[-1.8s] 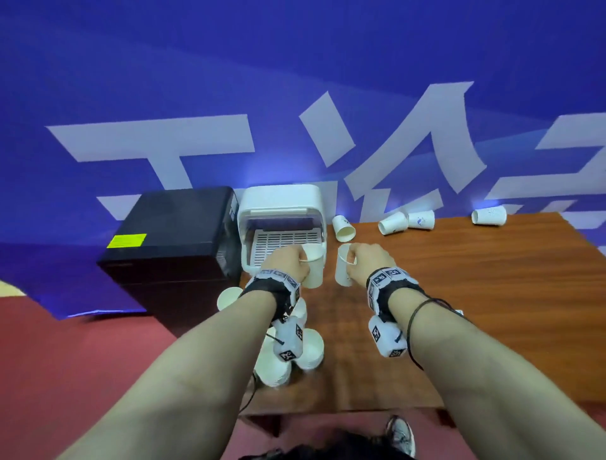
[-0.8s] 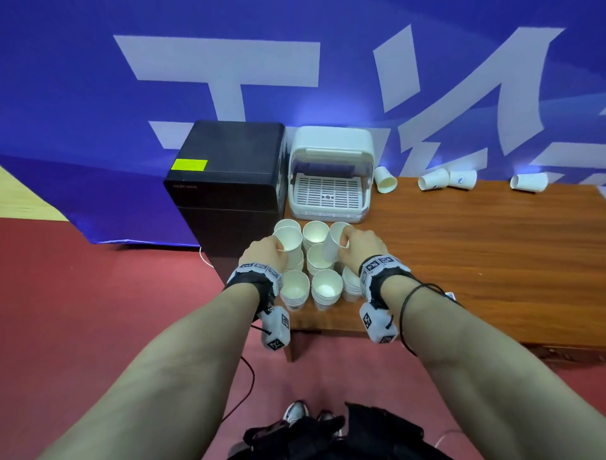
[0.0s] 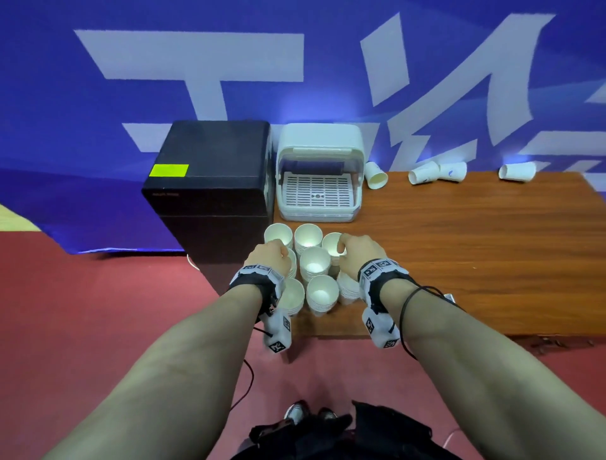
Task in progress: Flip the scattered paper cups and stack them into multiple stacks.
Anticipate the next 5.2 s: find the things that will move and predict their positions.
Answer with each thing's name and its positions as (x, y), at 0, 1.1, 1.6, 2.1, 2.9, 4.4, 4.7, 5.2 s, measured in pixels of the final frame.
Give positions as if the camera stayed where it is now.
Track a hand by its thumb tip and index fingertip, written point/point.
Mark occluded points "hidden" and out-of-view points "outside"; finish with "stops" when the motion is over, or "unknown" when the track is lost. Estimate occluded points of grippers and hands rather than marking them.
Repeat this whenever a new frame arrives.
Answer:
white paper cup with percent mark: (375, 175) (375, 175) (375, 175) (391, 184) (396, 197) (295, 287) (292, 283) (290, 294)
white paper cup: (424, 173) (424, 173) (424, 173) (429, 172) (440, 187) (327, 288) (327, 285) (320, 293)
left hand: (283, 257)/(288, 254) (407, 209)/(393, 206) (383, 195)/(372, 180) (386, 191)/(382, 186) (397, 197)/(387, 197) (276, 297)/(279, 291) (272, 293)/(276, 285) (271, 298)/(275, 288)
right hand: (348, 255)/(344, 249) (472, 192)/(470, 196) (432, 178)/(437, 170) (439, 174)/(438, 170) (452, 188)/(447, 185) (342, 288)/(343, 286) (340, 286)/(341, 284) (336, 294)/(332, 290)

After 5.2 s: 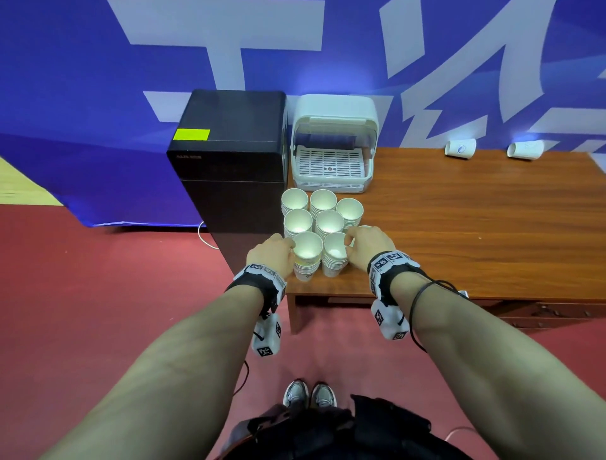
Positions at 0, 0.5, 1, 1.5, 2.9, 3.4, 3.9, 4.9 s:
white paper cup with blue logo: (460, 148) (460, 148) (460, 148) (460, 148) (457, 142) (476, 143) (423, 170) (371, 228)
white paper cup with HELLO print: (526, 150) (526, 150) (526, 150) (526, 150) (524, 148) (518, 148) (454, 163) (388, 195)
left hand: (290, 250)/(293, 243) (331, 250)/(333, 247) (440, 228)/(438, 229) (470, 214)/(464, 213) (471, 157)/(468, 153) (470, 144)/(467, 139) (423, 170)/(417, 168) (368, 234)/(362, 229)
right hand: (351, 247)/(347, 244) (393, 253)/(389, 256) (520, 241)/(513, 242) (554, 226)/(549, 229) (531, 154)/(536, 155) (526, 149)/(523, 149) (465, 160)/(460, 161) (401, 191)/(394, 190)

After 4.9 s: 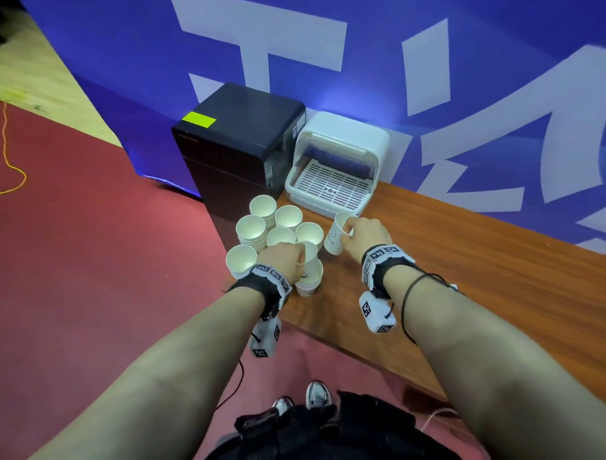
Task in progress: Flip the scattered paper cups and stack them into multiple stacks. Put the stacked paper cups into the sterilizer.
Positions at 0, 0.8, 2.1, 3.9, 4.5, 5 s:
white paper cup with HELLO print: (338, 233) (313, 227) hidden hidden hidden hidden
stack of white paper cups: (311, 236) (311, 236) (311, 240) (358, 174) stops
left hand: (300, 264)/(297, 258) (284, 252)/(282, 251) (301, 229)/(300, 221) (343, 175)/(349, 172) (341, 174)/(340, 176) (328, 216)/(327, 221)
right hand: (347, 234)/(345, 231) (320, 235)/(319, 226) (322, 240)/(326, 245) (343, 186)/(348, 186) (347, 189)/(353, 188) (335, 232)/(336, 235)

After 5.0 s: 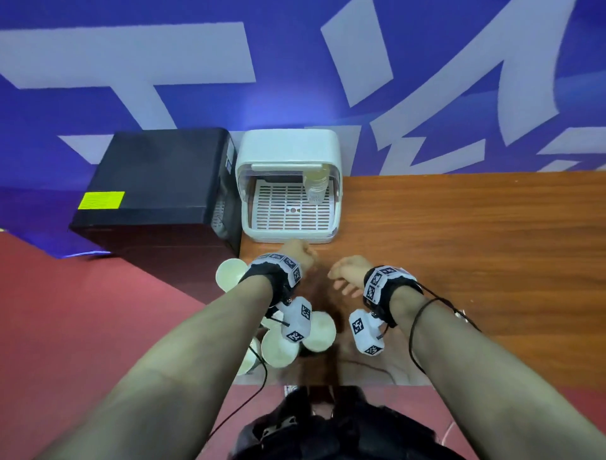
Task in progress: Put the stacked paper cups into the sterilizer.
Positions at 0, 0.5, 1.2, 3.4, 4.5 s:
stack of white paper cups: (319, 332) (315, 330) (332, 279) (289, 188) (291, 187)
left hand: (313, 260)/(314, 266) (310, 314)/(306, 316) (329, 265)/(313, 274) (276, 190)/(282, 188) (259, 263)/(261, 266)
right hand: (329, 275)/(330, 276) (330, 325)/(334, 326) (348, 268)/(349, 269) (298, 200)/(298, 195) (302, 270)/(301, 272)

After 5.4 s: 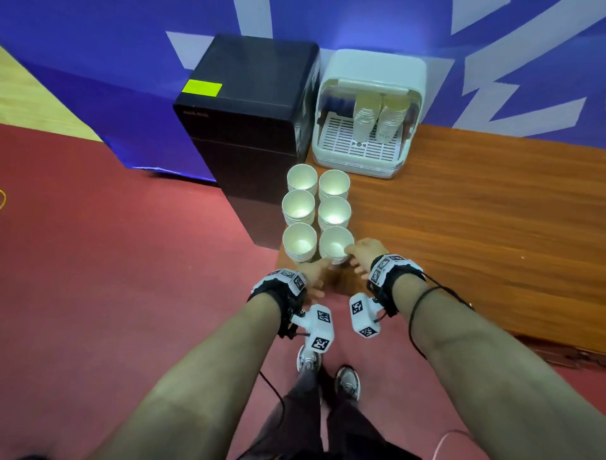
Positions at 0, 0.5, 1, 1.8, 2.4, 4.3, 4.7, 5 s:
stack of white paper cups: (336, 246) (356, 257) (402, 187) (346, 110) (342, 113) (339, 116) (341, 111) (341, 111)
left hand: (335, 255)/(328, 275) (356, 264)/(349, 269) (397, 183)/(387, 196) (342, 108)/(338, 121) (338, 116)/(336, 117) (337, 113)/(341, 123) (346, 108)/(345, 122) (351, 128)/(348, 134)
right hand: (347, 250)/(348, 256) (370, 262)/(368, 250) (411, 191)/(415, 199) (354, 112)/(354, 120) (345, 122)/(344, 121) (369, 116)/(371, 119) (374, 125)/(373, 107) (384, 144)/(377, 148)

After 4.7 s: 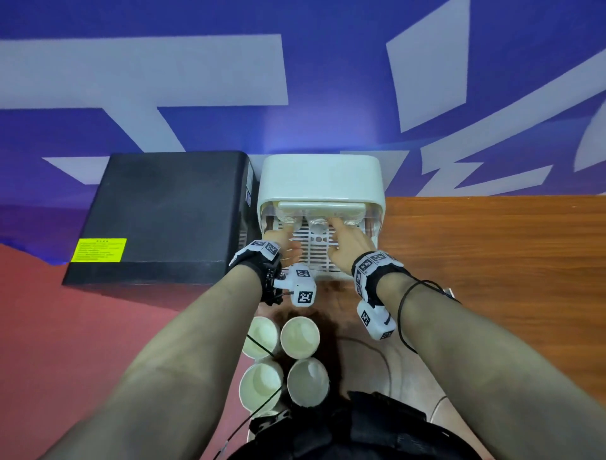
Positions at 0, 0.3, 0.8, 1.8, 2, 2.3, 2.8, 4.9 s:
stack of white paper cups: (270, 436) (270, 436) (274, 437) (282, 440) (306, 456) (377, 437) (375, 287) (356, 247)
left hand: (295, 226)/(298, 238) (306, 270)/(305, 272) (309, 384)/(313, 382) (275, 455)/(268, 446) outside (374, 432)/(358, 438) (367, 287)/(358, 295) unknown
right hand: (334, 248)/(327, 221) (352, 286)/(344, 291) (358, 387)/(352, 393) outside/(292, 429) outside/(323, 456) (401, 447)/(398, 435) (386, 289)/(389, 297) (318, 331)/(320, 334)

